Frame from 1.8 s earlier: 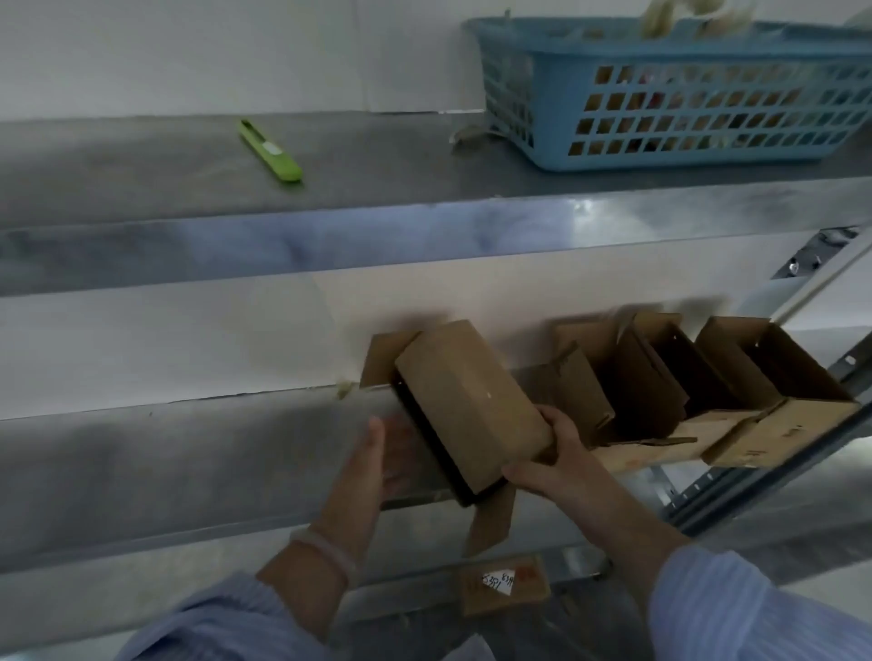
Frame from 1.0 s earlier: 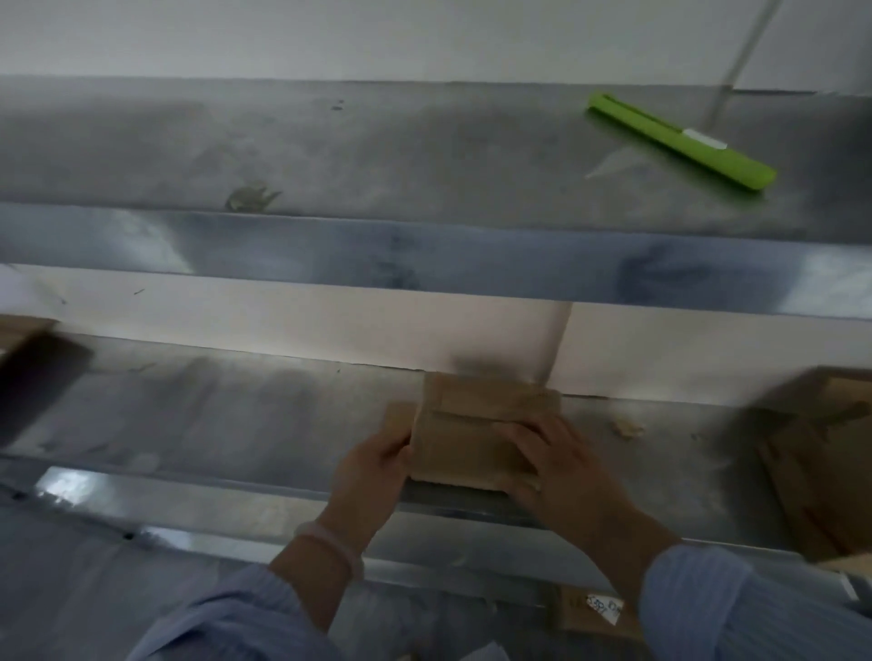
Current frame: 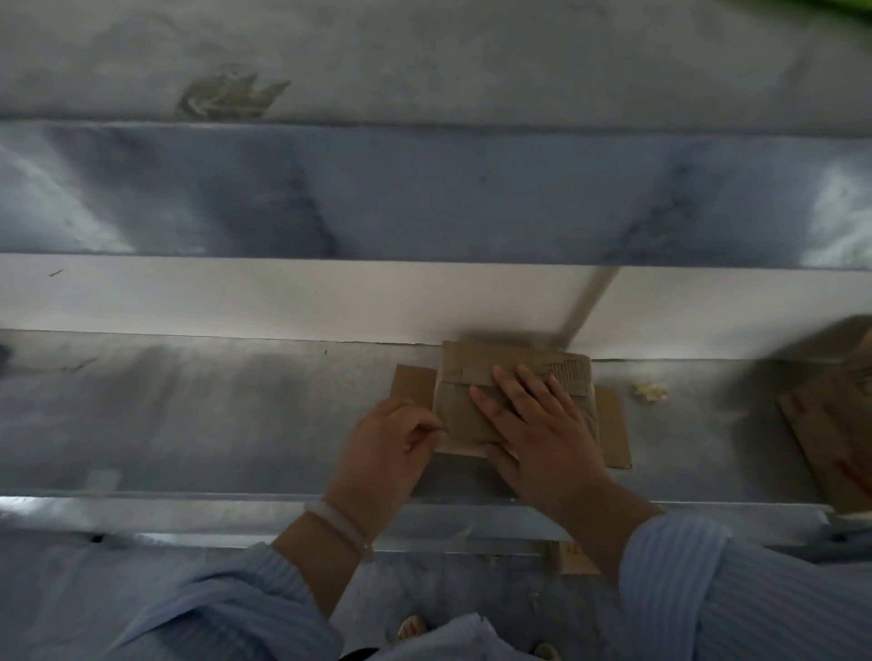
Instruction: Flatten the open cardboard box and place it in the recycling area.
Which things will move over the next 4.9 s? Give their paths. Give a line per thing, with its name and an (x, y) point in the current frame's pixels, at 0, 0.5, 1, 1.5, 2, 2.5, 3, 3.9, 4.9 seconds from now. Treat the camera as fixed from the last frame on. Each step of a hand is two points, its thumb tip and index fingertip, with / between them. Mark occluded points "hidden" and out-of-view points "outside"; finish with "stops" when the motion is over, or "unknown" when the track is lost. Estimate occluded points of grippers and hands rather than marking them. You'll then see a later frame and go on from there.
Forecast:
small brown cardboard box: (514, 403) (495, 418) (499, 420) (507, 421) (506, 421) (508, 422) (506, 422) (501, 433) (499, 432)
left hand: (444, 432)/(440, 427) (455, 402)/(426, 355) (497, 416)/(484, 380) (514, 424)/(507, 383) (514, 424)/(508, 385) (514, 424)/(507, 388) (512, 428)/(508, 391) (505, 438)/(512, 397) (500, 437)/(508, 397)
right hand: (487, 442)/(479, 394) (532, 421)/(523, 384) (594, 433)/(582, 429) (589, 462)/(582, 466) (589, 468)/(595, 479) (605, 442)/(612, 458) (621, 389)/(627, 383) (582, 452)/(581, 441) (645, 351)/(638, 340)

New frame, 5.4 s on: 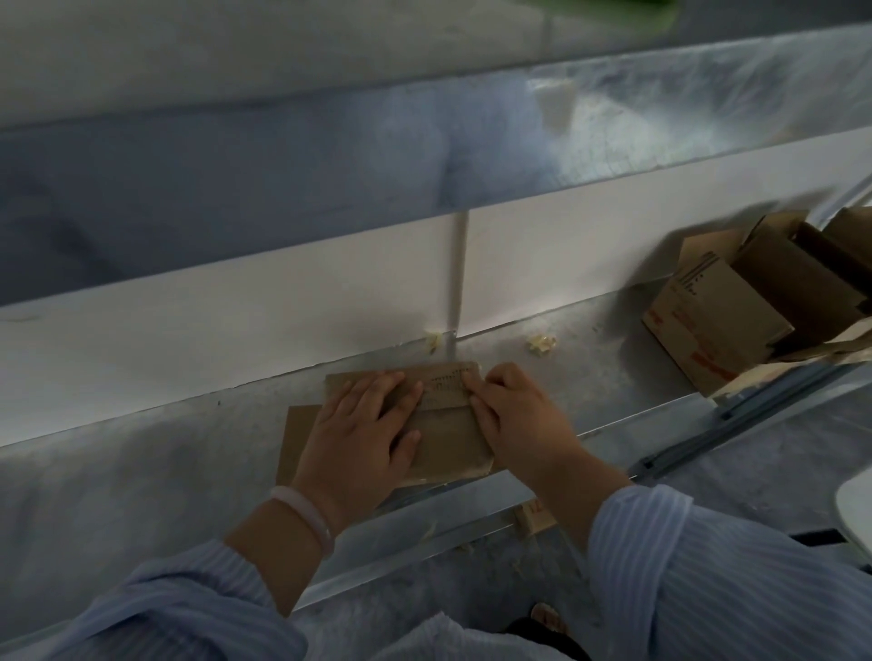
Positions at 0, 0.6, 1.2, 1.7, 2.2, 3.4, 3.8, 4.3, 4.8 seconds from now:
left hand: (413, 428)/(412, 390) (414, 430)/(412, 387) (414, 428)/(412, 388) (414, 428)/(413, 387) (413, 429)/(411, 387) (416, 426)/(413, 388) (417, 428)/(411, 387) (418, 426)/(411, 388) (350, 404)/(372, 375)
right hand: (471, 396)/(466, 384) (508, 376)/(495, 367) (491, 364)/(473, 363) (493, 386)/(478, 386) (487, 411)/(483, 414) (487, 382)/(482, 388) (476, 382)/(476, 380) (465, 388)/(475, 394) (380, 427)/(370, 372)

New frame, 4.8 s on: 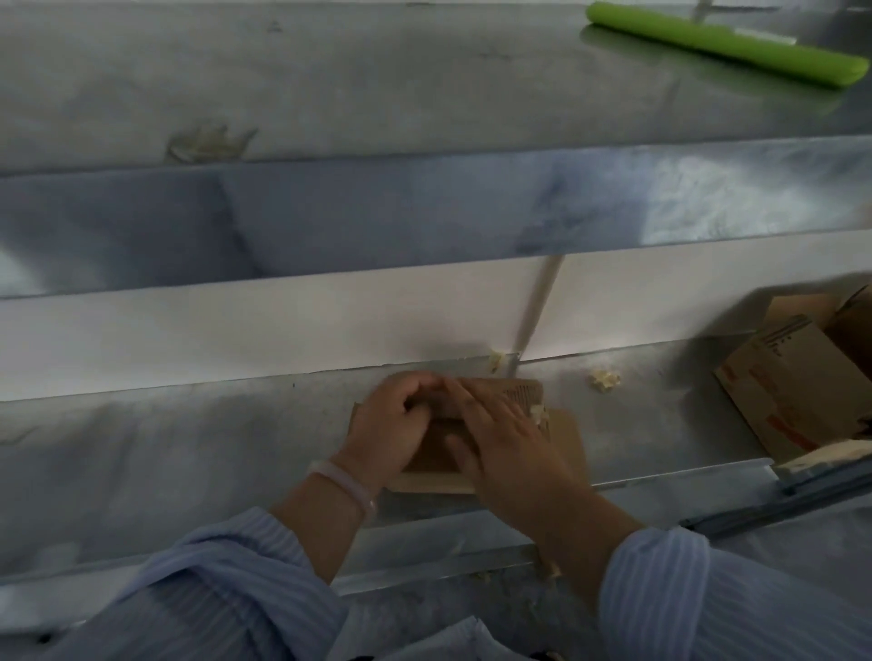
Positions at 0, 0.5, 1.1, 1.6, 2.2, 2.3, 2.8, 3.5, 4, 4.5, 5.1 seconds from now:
left hand: (423, 406)/(447, 382) (396, 459)/(400, 454) (393, 473)/(383, 472) (387, 473)/(378, 470) (383, 464)/(389, 447) (397, 449)/(376, 416) (405, 434)/(388, 401) (404, 473)/(402, 444) (386, 471)/(385, 473) (382, 471)/(383, 482) (389, 467)/(384, 478)
right hand: (452, 432)/(447, 379) (447, 452)/(440, 410) (445, 450)/(442, 408) (446, 451)/(444, 408) (446, 460)/(441, 412) (446, 472)/(441, 419) (429, 458)/(430, 397) (420, 427)/(428, 375) (420, 420)/(436, 377) (422, 420)/(434, 379) (438, 422)/(427, 409)

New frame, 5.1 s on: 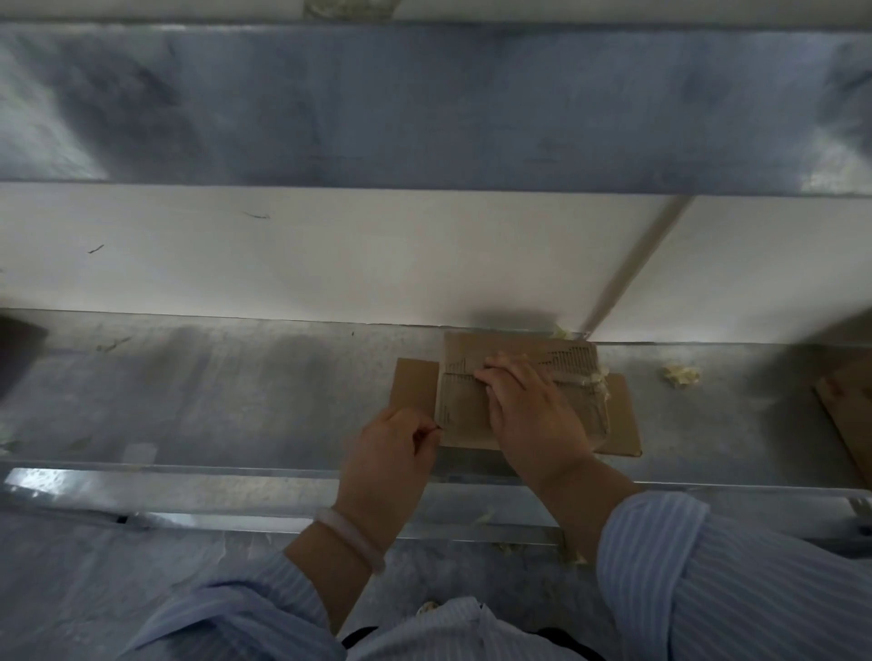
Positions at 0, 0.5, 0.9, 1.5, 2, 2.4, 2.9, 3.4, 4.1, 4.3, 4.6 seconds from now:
small brown cardboard box: (520, 394) (522, 392) (525, 417) (533, 409) (523, 403) (516, 414) (511, 427) (508, 432) (515, 441) (515, 441) (516, 425)
left hand: (439, 427)/(433, 436) (468, 420)/(445, 363) (457, 372)/(449, 346) (464, 373)/(455, 333) (509, 425)/(484, 385) (517, 419)/(529, 380) (511, 434)/(531, 396) (505, 436)/(531, 398) (500, 440)/(536, 403) (499, 436)/(530, 404) (501, 401)/(505, 370)
right hand: (494, 390)/(484, 375) (480, 411)/(483, 375) (546, 399)/(593, 335) (609, 377)/(609, 355) (592, 455)/(598, 412) (615, 398)/(601, 390) (593, 402)/(583, 388) (587, 398)/(577, 395) (586, 423)/(580, 417) (579, 414)/(569, 412) (586, 415)/(573, 411)

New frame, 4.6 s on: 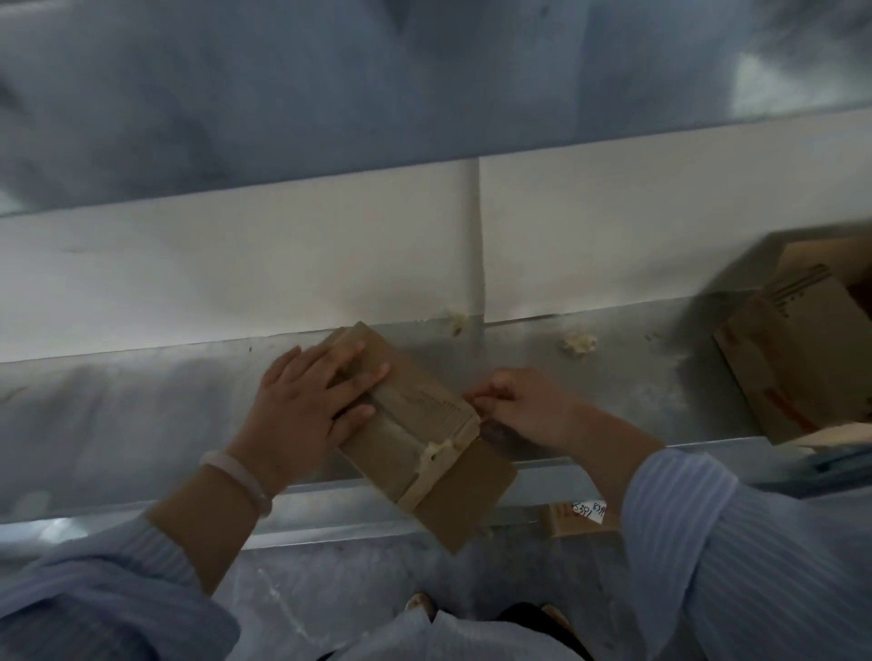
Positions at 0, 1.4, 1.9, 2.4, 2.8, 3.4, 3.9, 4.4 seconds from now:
small brown cardboard box: (395, 423) (397, 424) (395, 425) (398, 426) (399, 424) (400, 415) (399, 406) (396, 403)
left hand: (369, 401)/(382, 368) (388, 414)/(381, 359) (391, 412)/(382, 358) (393, 416)/(386, 360) (397, 412)/(385, 357) (418, 402)/(389, 364) (432, 392)/(394, 352) (433, 390)/(444, 354)
right hand: (470, 401)/(458, 399) (473, 422)/(478, 423) (478, 418)/(480, 416) (497, 385)/(495, 381) (472, 394)/(477, 420) (483, 379)/(488, 390) (485, 389)/(476, 396) (475, 417)/(480, 400)

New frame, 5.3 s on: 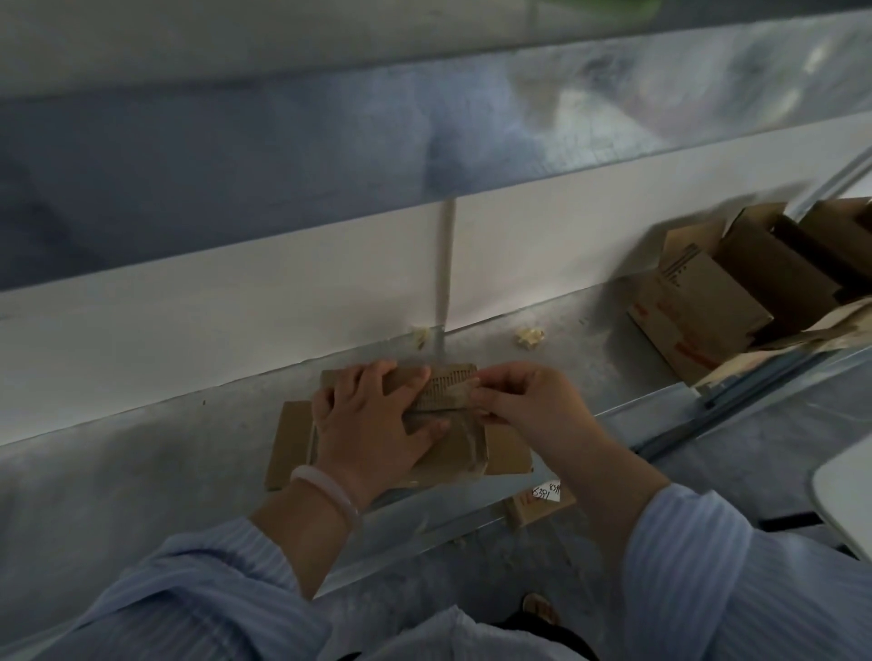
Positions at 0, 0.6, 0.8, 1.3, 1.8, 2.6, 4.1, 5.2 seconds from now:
small brown cardboard box: (401, 427) (402, 423) (403, 421) (411, 416) (415, 416) stops
left hand: (445, 422)/(426, 364) (443, 416)/(432, 378) (445, 398)/(442, 375) (458, 394)/(449, 388) (458, 395)/(441, 398) (434, 376)/(447, 362) (418, 388)/(419, 372) (420, 412)/(441, 392)
right hand: (471, 396)/(469, 384) (483, 390)/(477, 373) (462, 401)/(468, 378) (476, 431)/(477, 414) (488, 425)/(487, 430) (462, 390)/(458, 393) (443, 423)/(452, 382) (450, 417)/(453, 380)

